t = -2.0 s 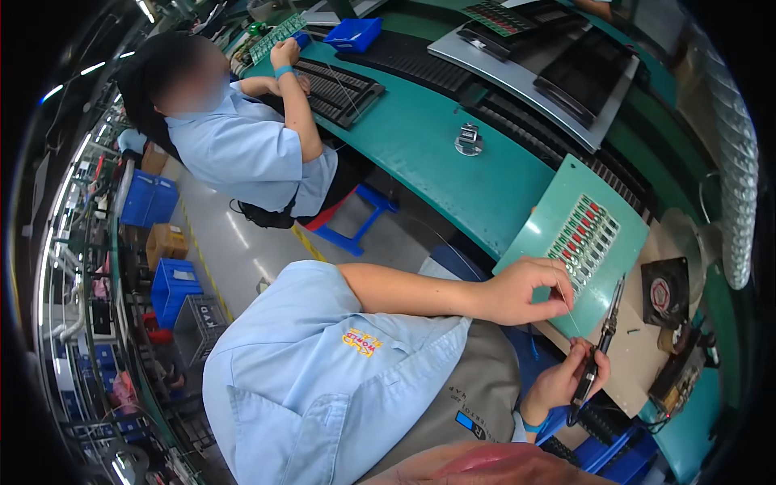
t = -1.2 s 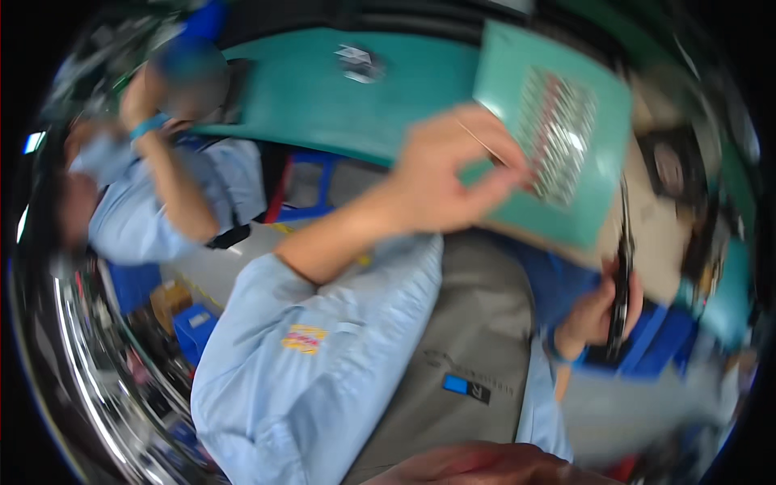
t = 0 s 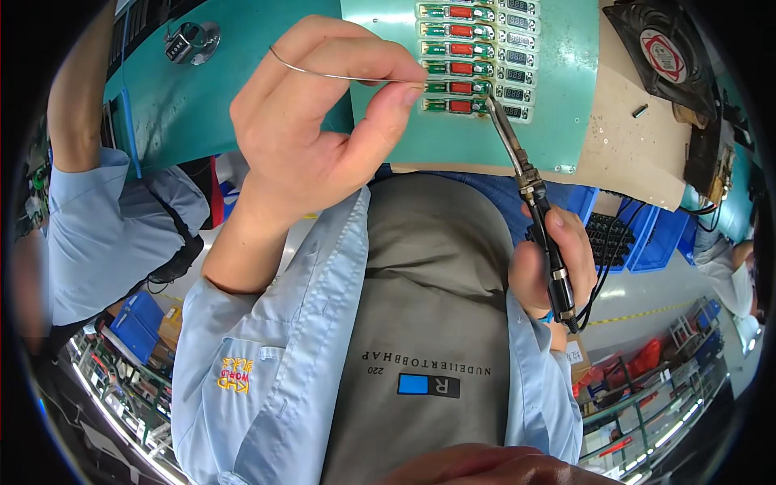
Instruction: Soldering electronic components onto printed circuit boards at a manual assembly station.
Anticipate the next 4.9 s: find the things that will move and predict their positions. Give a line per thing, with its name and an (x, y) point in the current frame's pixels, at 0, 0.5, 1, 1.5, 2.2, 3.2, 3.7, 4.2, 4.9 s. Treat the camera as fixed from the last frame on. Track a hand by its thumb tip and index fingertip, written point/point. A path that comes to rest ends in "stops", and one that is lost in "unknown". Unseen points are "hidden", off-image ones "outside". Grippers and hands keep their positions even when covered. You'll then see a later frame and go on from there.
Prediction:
solder wire: (339, 78) (344, 76) (347, 75) (351, 74) (357, 72) (366, 75) (369, 71) (372, 67) (371, 84)
right hand: (509, 238)/(543, 214) (508, 233)/(543, 207) (504, 236)/(541, 207) (498, 242)/(538, 206) (498, 247)/(539, 209) (499, 242)/(540, 208) (497, 243)/(536, 210) (496, 243)/(536, 210) (500, 261)/(539, 230)

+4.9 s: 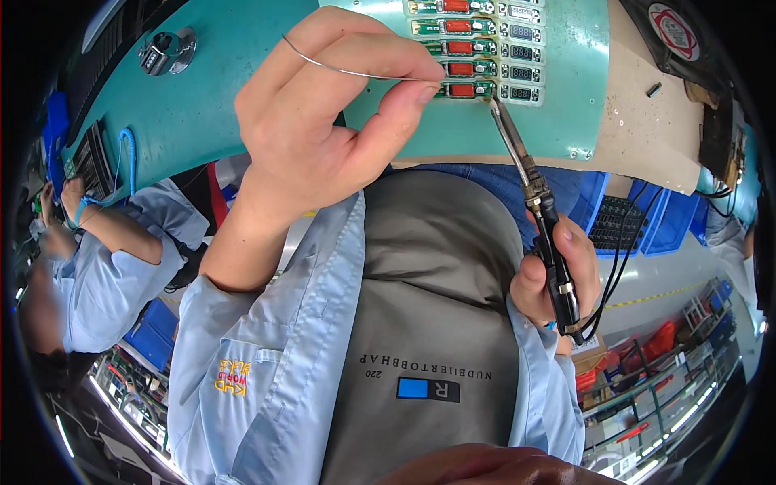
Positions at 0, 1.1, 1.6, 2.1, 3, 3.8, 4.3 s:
soldering iron: (543, 215) (544, 209) (544, 208) (563, 221) (540, 213) (560, 225) (645, 240)
solder wire: (354, 74) (367, 77) hidden hidden (380, 75) (370, 78) (335, 59)
right hand: (514, 262)/(556, 226) (518, 251)/(554, 218) (518, 260)/(554, 217) (534, 279)/(572, 239) (513, 253)/(550, 220) (530, 300)/(570, 251) (629, 301)/(660, 273)

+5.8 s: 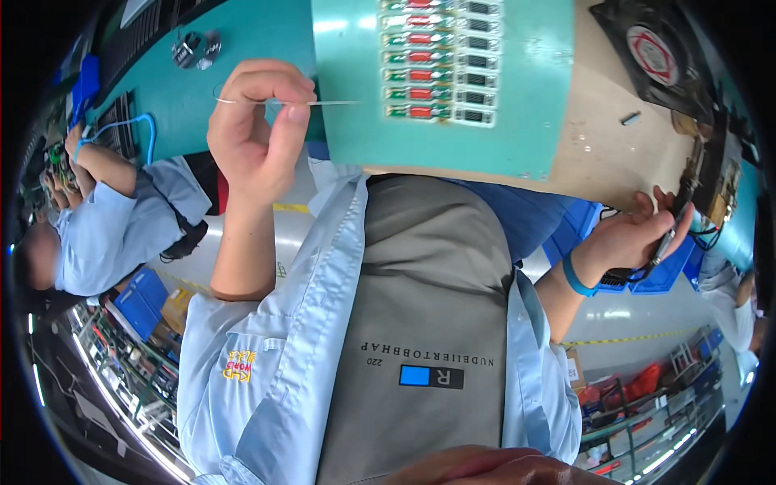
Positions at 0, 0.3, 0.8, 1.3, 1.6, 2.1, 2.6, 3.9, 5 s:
soldering iron: (681, 204) (694, 183) (696, 180) (674, 191) (695, 142) stops
solder wire: (273, 103) (265, 115) (271, 122) (275, 121) (267, 69) (288, 58) (308, 49) (294, 176) (330, 43)
green soldering fixture with orange hinged lid: (440, 63) (440, 63) (440, 63) (440, 63) (440, 63) (440, 63) (438, 34) (538, 158) (466, 3)
green circuit board panel with red components: (439, 56) (439, 56) (439, 56) (439, 56) (439, 56) (439, 56) (437, 34) hidden hidden
left hand: (300, 103)/(296, 96) (279, 113)/(270, 105) (284, 121)/(277, 112) (268, 117)/(269, 116) (240, 74)/(252, 65) (266, 89)/(262, 68) (351, 74)/(334, 37) (378, 204)/(387, 223) (340, 79)/(353, 62)
right hand: (669, 213)/(684, 197) (685, 228)/(693, 204) (690, 239)/(696, 205) (657, 210)/(673, 199) (686, 197)/(690, 180) (640, 155)/(639, 132) (558, 107)/(569, 65) (614, 348)/(602, 181) (581, 119)/(570, 92)

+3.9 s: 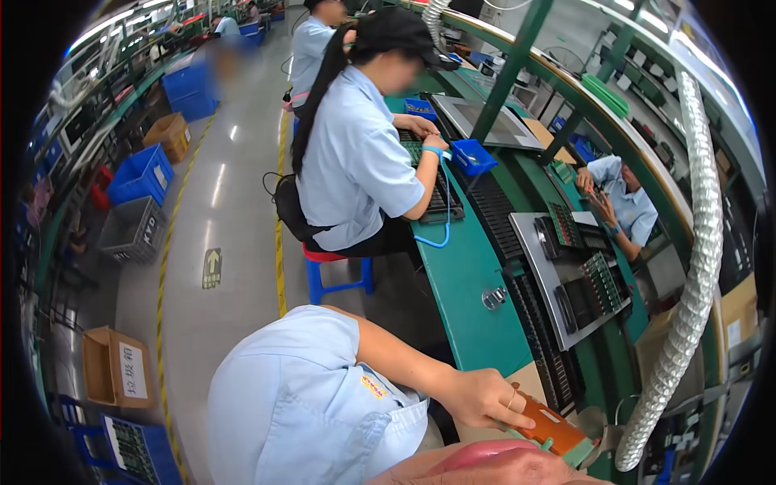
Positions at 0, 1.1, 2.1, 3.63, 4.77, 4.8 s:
solder wire: (513, 396) (509, 371) (496, 376) (490, 282) hidden hidden
green soldering fixture with orange hinged lid: (552, 430) (533, 404) (522, 398) (527, 393) stops
left hand: (504, 419)/(531, 422) (494, 380)/(502, 382) (488, 380)/(491, 383) (492, 311)/(509, 294) (482, 287)/(490, 261) (484, 292)/(494, 267)
right hand: outside/(545, 449) (510, 465)/(514, 455) (500, 458)/(521, 455) (499, 444)/(504, 445) (493, 448)/(505, 441) (493, 447)/(505, 439)

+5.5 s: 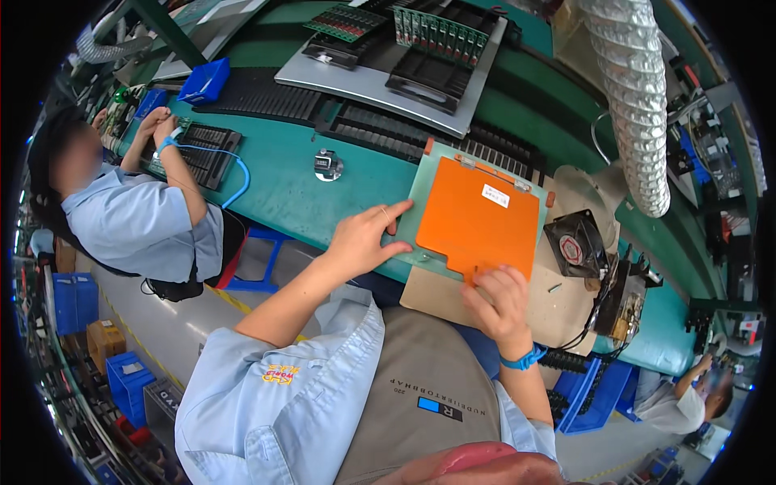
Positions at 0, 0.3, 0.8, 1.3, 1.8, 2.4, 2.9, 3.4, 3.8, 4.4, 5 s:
solder wire: hidden hidden (444, 72) (457, 73) (453, 88) hidden hidden hidden (275, 119) (391, 55) (399, 67)
green soldering fixture with orange hinged lid: (479, 221) (481, 219) (475, 202) (476, 200) (473, 211) (479, 218) stops
green circuit board panel with red components: hidden (474, 225) (474, 225) (474, 225) (474, 225) (492, 230) (500, 230) (502, 202) (303, 23) outside outside
left hand: (400, 244)/(409, 206) (422, 208)/(431, 175) (474, 105)/(465, 103) (472, 98)/(458, 103) (469, 120)/(454, 113) (460, 250)/(494, 202) (478, 244)/(495, 211) (470, 189)/(462, 180) (274, 25)/(290, 31) outside outside/(377, 0)
right hand: (471, 286)/(468, 281) (511, 262)/(517, 250) (508, 271)/(525, 244) (504, 279)/(519, 252) (490, 281)/(504, 255) (496, 284)/(507, 260) (518, 292)/(529, 273) (533, 296)/(542, 280) (528, 298)/(535, 284) stops

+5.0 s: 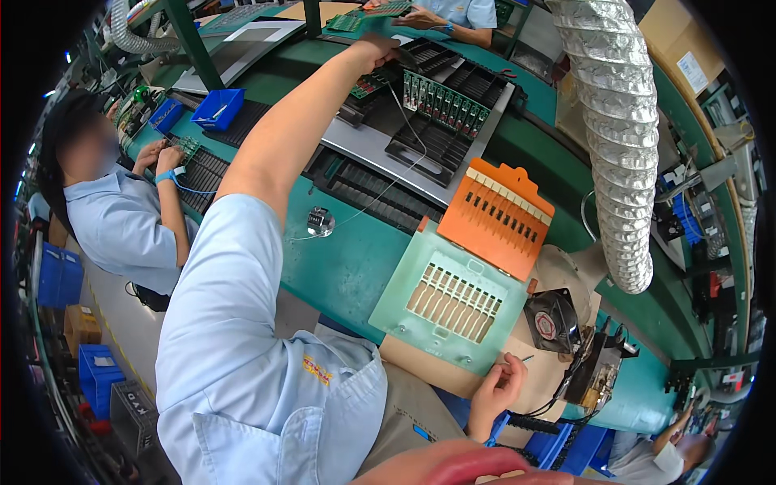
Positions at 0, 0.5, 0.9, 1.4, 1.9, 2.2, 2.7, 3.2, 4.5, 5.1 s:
solder wire: (410, 127) (418, 126) (415, 126) (412, 124) (416, 121) (409, 118) (421, 124) (435, 147) (268, 430) (327, 360)
green circuit board panel with red components: (370, 17) (410, 42) (413, 47) (415, 50) (428, 53) (419, 51) (428, 53) (428, 53) hidden hidden
green circuit board panel with red components: (445, 104) (445, 104) (445, 104) (445, 104) (445, 104) (445, 104) (445, 104) (456, 109) (374, 461) (416, 382)
left hand: (405, 44)/(400, 56) (420, 37)/(410, 54) (425, 36)/(406, 45) (415, 32)/(407, 27) (419, 36)/(418, 34) (413, 35)/(413, 33) (431, 45)/(437, 41) (436, 83)/(441, 78) (342, 440)/(352, 445) (383, 362)/(394, 369)
right hand: (497, 370)/(506, 357) (497, 370)/(505, 356) (496, 368)/(503, 356) (494, 368)/(501, 356) (494, 370)/(498, 359) (494, 369)/(498, 358) (493, 369)/(497, 358) (492, 367)/(497, 357) (454, 402)/(454, 393) (451, 411)/(447, 411)

